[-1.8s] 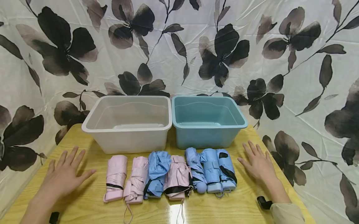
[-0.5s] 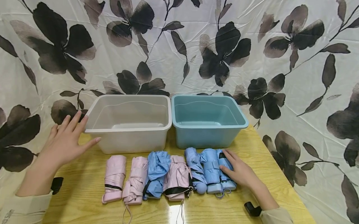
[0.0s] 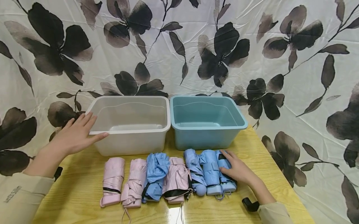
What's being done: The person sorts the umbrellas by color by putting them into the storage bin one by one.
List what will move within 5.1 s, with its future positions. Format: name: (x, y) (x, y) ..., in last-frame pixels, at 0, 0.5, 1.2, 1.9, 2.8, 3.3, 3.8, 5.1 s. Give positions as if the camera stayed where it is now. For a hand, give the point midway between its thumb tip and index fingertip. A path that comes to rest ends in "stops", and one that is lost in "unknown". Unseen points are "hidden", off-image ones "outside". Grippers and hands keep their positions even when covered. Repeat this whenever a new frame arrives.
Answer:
blue folded umbrella with black patch: (225, 170) (226, 170) (233, 161) (219, 122) (190, 108) (183, 117) (180, 118) (182, 122)
right hand: (214, 157) (218, 157) (227, 148) (216, 109) (185, 97) (176, 107) (173, 114) (173, 119)

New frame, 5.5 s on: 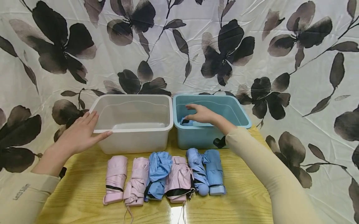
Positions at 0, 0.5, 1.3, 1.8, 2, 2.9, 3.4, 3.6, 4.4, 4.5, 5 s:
light blue folded umbrella: (214, 172) (214, 172) (214, 172) (213, 172) (213, 172) (217, 169) (218, 155) (220, 141) (215, 102) (213, 102) (203, 109)
right hand: (180, 111) (200, 116) (209, 155) (204, 159) (204, 158) (210, 155) (213, 141) (216, 128) (213, 90) (211, 90) (198, 100)

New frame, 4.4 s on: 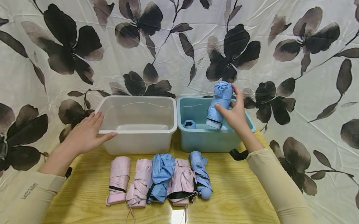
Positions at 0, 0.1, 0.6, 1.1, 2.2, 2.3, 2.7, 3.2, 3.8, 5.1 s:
light blue folded umbrella: (220, 105) (218, 105) (207, 112) (203, 118) (196, 124) stops
right hand: (218, 94) (216, 93) (203, 102) (197, 111) (193, 120) (192, 120) (192, 119) (193, 111) (198, 119) (190, 157)

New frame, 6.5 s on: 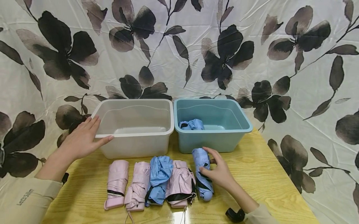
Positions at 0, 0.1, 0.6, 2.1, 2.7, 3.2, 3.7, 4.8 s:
periwinkle folded umbrella with round handle: (203, 174) (204, 172) (207, 156) (211, 111) (208, 118) (206, 122) (206, 124) (207, 126)
right hand: (196, 157) (197, 155) (204, 142) (207, 99) (202, 112) (200, 118) (199, 120) (198, 114)

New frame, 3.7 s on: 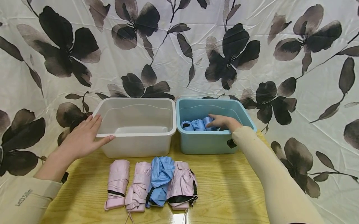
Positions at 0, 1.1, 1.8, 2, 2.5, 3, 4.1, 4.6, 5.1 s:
loose pink umbrella with black lining: (182, 184) (182, 184) (182, 184) (182, 184) (182, 184) (182, 185) (184, 186) (188, 179) (188, 154)
right hand: (202, 120) (201, 114) (201, 119) (198, 127) (185, 152) (176, 165) (179, 169) (188, 163) (192, 141)

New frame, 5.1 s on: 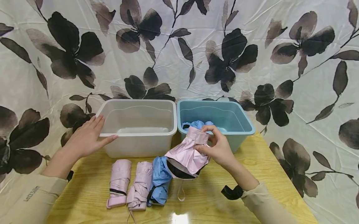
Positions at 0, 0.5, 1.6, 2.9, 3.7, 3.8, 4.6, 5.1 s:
loose pink umbrella with black lining: (188, 153) (174, 120) (136, 117) (136, 127) (144, 130) stops
right hand: (193, 140) (180, 108) (137, 109) (131, 124) (129, 124) (130, 123) (150, 110) (168, 136)

